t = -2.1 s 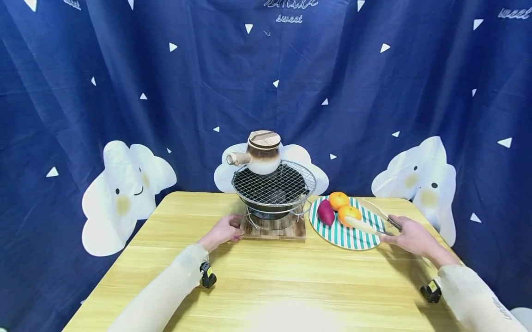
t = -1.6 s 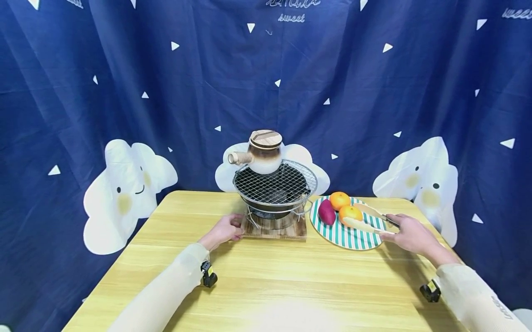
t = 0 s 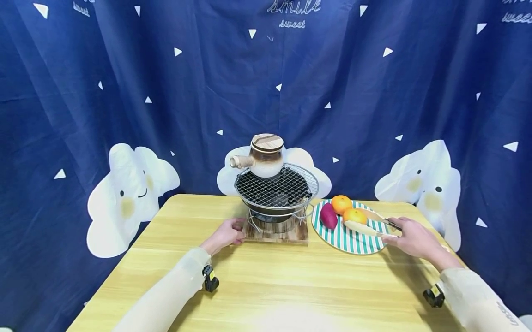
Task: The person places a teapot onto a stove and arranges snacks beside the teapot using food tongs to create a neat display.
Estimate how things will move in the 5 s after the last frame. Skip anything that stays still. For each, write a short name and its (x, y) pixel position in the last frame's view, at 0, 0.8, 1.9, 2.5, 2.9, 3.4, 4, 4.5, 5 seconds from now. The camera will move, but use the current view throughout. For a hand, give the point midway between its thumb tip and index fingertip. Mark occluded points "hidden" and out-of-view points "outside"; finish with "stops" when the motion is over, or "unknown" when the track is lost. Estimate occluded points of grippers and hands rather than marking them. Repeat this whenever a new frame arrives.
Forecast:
food tongs with cream tips: (382, 228) (388, 220) (376, 194) (366, 182) (357, 177) (346, 173) (335, 168) (327, 167) (322, 166)
orange: (355, 219) (360, 213) (345, 189) (336, 179) (328, 173) (319, 170) (308, 166) (302, 166) (299, 166)
right hand: (385, 230) (391, 222) (379, 194) (370, 183) (360, 178) (350, 174) (337, 169) (330, 167) (326, 167)

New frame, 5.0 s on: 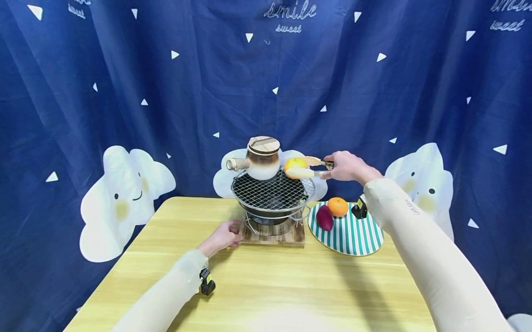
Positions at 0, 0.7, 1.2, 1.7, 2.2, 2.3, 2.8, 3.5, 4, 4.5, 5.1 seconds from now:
food tongs with cream tips: (318, 168) (316, 169) (316, 169) (318, 170) (325, 171) (328, 171) (345, 178) (360, 187) (364, 193) (365, 197) (365, 201)
right hand: (322, 169) (319, 169) (318, 170) (321, 169) (328, 172) (332, 173) (348, 178) (362, 187) (366, 194) (367, 197) (367, 202)

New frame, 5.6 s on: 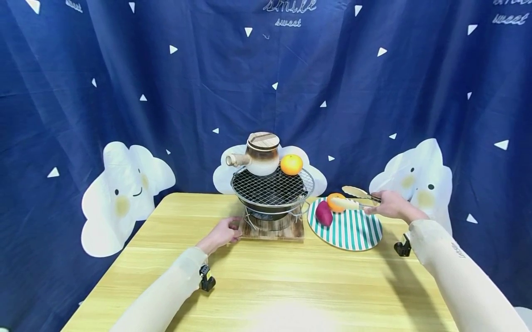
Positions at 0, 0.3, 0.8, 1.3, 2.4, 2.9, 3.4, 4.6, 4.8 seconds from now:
food tongs with cream tips: (365, 201) (364, 203) (362, 205) (362, 207) (362, 207) (365, 207) (370, 205) (370, 190) (369, 188)
orange: (337, 203) (337, 203) (337, 203) (337, 202) (338, 203) (340, 203) (342, 201) (336, 186) (335, 184)
right hand: (367, 202) (365, 204) (364, 207) (364, 209) (366, 210) (369, 210) (372, 207) (373, 191) (372, 188)

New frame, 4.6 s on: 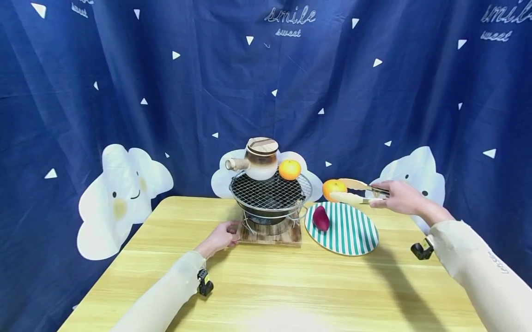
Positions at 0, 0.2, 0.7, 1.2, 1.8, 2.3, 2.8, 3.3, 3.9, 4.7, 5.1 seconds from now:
food tongs with cream tips: (367, 195) (365, 192) (361, 186) (352, 183) (336, 181) (328, 181) (327, 181) (327, 181) (337, 183) (354, 196) (357, 202)
orange: (334, 190) (333, 188) (326, 184) (318, 181) (303, 180) (296, 182) stops
right hand: (369, 195) (368, 193) (363, 187) (354, 183) (338, 182) (330, 181) (329, 181) (329, 181) (338, 183) (356, 195) (358, 203)

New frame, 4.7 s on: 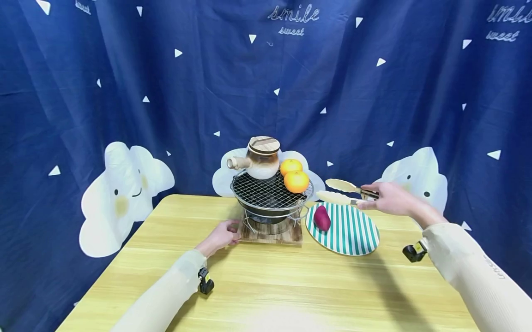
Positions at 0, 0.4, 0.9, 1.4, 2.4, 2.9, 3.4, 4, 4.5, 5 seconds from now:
food tongs with cream tips: (356, 196) (358, 203) (361, 210) (356, 216) (351, 220) (347, 223) stops
right hand: (358, 196) (360, 204) (362, 211) (358, 217) (353, 225) (349, 231) stops

